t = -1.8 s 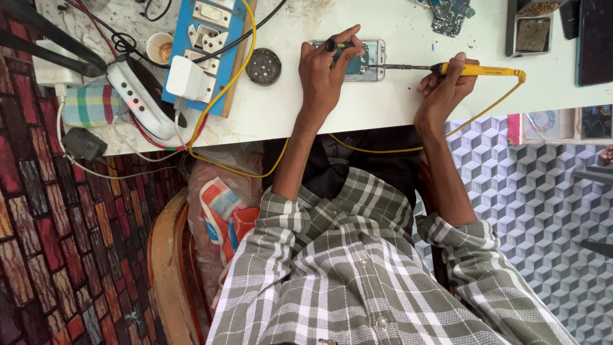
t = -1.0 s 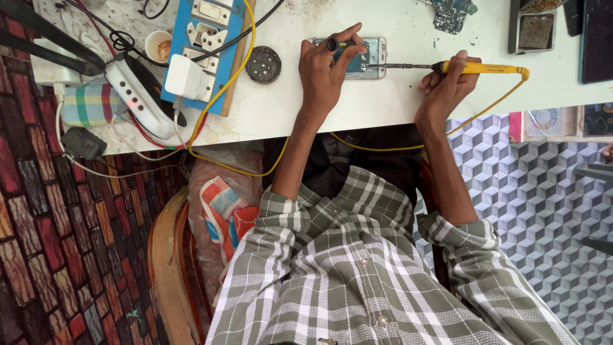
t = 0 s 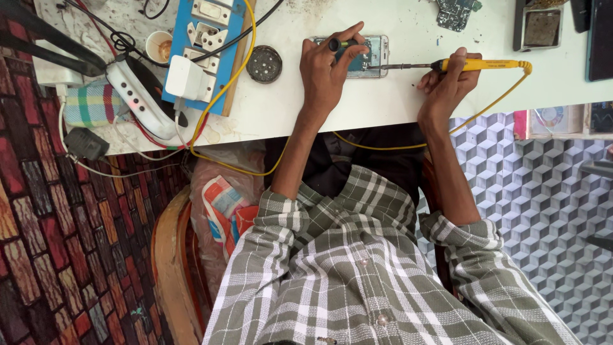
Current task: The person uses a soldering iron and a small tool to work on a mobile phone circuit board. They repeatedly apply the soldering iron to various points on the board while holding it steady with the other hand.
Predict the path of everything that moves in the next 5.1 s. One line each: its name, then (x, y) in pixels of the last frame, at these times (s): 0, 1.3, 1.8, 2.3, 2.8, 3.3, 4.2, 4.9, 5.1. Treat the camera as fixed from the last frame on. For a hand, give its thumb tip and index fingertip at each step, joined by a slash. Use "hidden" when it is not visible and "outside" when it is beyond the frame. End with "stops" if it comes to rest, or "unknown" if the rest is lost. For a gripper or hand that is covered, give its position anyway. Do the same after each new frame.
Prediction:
left hand: (361, 48)/(362, 28) (359, 48)/(359, 28) (359, 49)/(359, 28) (343, 47)/(356, 29) stops

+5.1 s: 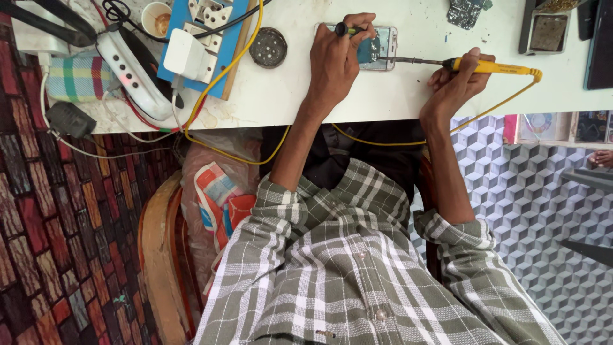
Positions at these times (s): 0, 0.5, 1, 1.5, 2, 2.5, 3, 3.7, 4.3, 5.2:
yellow soldering iron: (463, 65) (463, 63) (468, 63) (489, 65) (491, 64) (499, 52) (492, 52) (490, 47) (471, 54) (461, 46)
green and black screwdriver: (351, 31) (350, 29) (355, 29) (389, 13) (374, 15) (361, 16) (348, 17) (338, 34) (343, 0) (342, 22)
opened white phone with circuit board: (357, 47) (357, 47) (357, 47) (364, 55) (351, 39) (350, 45) (358, 49) (355, 41) (367, 47) (363, 25)
left hand: (353, 33)/(370, 15) (349, 34)/(370, 16) (368, 31)/(377, 14) (393, 39)/(384, 15) (386, 61)/(344, 24) (361, 52)/(327, 53) (363, 56)/(322, 8) (359, 55)/(315, 20) outside (350, 27)/(354, 20)
right hand: (479, 51)/(466, 65) (479, 50)/(468, 61) (492, 52)/(474, 58) (520, 58)/(493, 63) (519, 56)/(493, 60) (524, 47)/(499, 55) (518, 43)/(496, 52) (517, 38)/(492, 43) (495, 41)/(475, 51) (468, 37)/(456, 45)

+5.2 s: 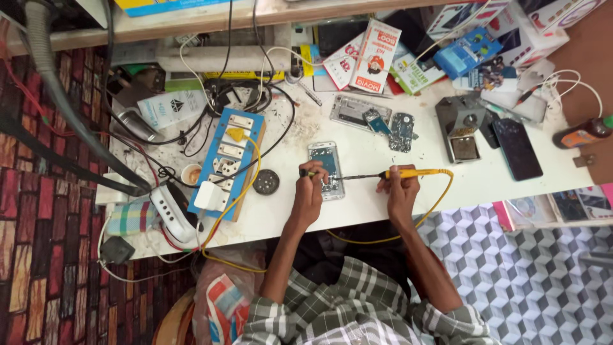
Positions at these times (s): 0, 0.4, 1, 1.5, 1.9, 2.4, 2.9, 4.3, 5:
left hand: (317, 175)/(319, 171) (319, 174)/(320, 164) (313, 169)/(298, 151) (314, 168)/(303, 152) (311, 171)/(298, 154) (312, 172)/(293, 152) (311, 173)/(297, 155) (310, 183)/(303, 165) (312, 178)/(305, 170)
right hand: (394, 169)/(391, 174) (394, 171)/(391, 176) (394, 168)/(391, 174) (403, 166)/(398, 170) (407, 162)/(403, 171) (401, 165)/(397, 174) (396, 166)/(393, 175) (397, 170)/(396, 180) (390, 172)/(390, 183)

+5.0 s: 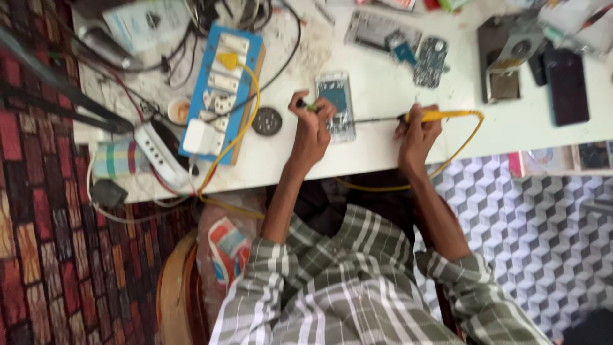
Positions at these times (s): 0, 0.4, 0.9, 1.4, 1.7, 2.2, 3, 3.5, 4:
left hand: (322, 106)/(315, 96) (323, 110)/(315, 97) (327, 105)/(304, 81) (326, 108)/(313, 93) (326, 107)/(312, 95) (323, 103)/(309, 86) (325, 108)/(311, 90) stops

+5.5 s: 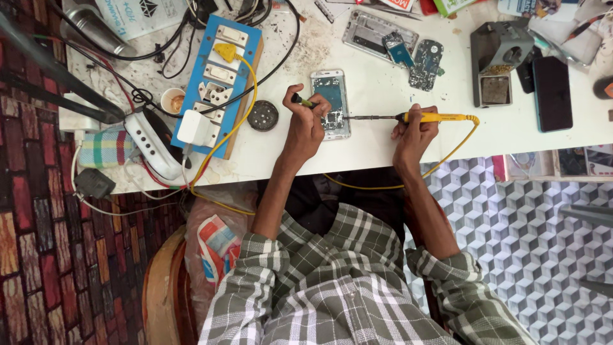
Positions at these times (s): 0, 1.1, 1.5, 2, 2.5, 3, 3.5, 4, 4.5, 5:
yellow soldering iron: (411, 117) (410, 115) (411, 116) (410, 118) (410, 117) (411, 117) (427, 113) (433, 115) (433, 113) (436, 106)
green and black screwdriver: (306, 103) (306, 106) (305, 104) (304, 104) (302, 103) (303, 104) (332, 128) (318, 72) (309, 78) (333, 104)
opened white phone with circuit board: (330, 104) (330, 104) (330, 104) (330, 104) (330, 104) (330, 104) (346, 110) (353, 112) (335, 104) (330, 105)
left hand: (315, 110)/(307, 88) (318, 109)/(308, 91) (316, 110)/(307, 90) (317, 109)/(307, 90) (318, 104)/(306, 89) (315, 107)/(305, 89) (344, 126)/(329, 115) (330, 70)/(318, 57) (317, 82)/(318, 79) (342, 131)/(328, 81)
right hand: (419, 105)/(416, 117) (419, 103)/(415, 116) (420, 103)/(416, 117) (418, 104)/(415, 118) (418, 105)/(415, 117) (418, 103)/(416, 116) (439, 102)/(432, 117) (446, 104)/(436, 117) (448, 100)/(438, 114) (449, 95)/(441, 108)

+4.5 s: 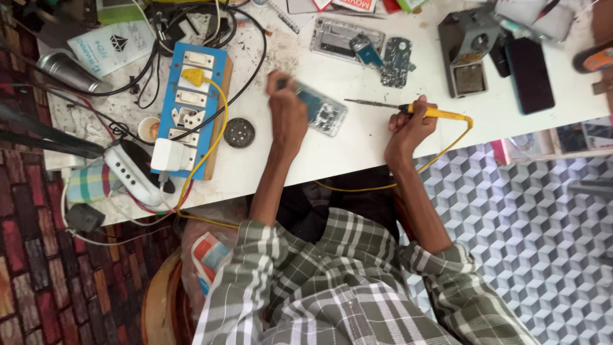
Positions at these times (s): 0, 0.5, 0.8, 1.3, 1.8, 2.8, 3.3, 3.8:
green and black screwdriver: (284, 85) (310, 110) (309, 105) (298, 87) (286, 95) (287, 86) (292, 90) (281, 99)
opened white phone with circuit board: (315, 108) (309, 110) (308, 109) (313, 106) (306, 120) stops
left hand: (293, 89)/(294, 85) (322, 136)/(302, 87) (323, 129)/(299, 89) (310, 90)/(304, 71) (302, 91)/(295, 75) (299, 82)/(292, 64) (305, 91)/(303, 73) (292, 96)/(284, 78)
right hand: (426, 95)/(418, 109) (426, 90)/(419, 103) (427, 92)/(420, 105) (426, 89)/(419, 103) (427, 90)/(419, 103) (413, 93)/(409, 106) (406, 94)/(402, 104) (407, 94)/(403, 105)

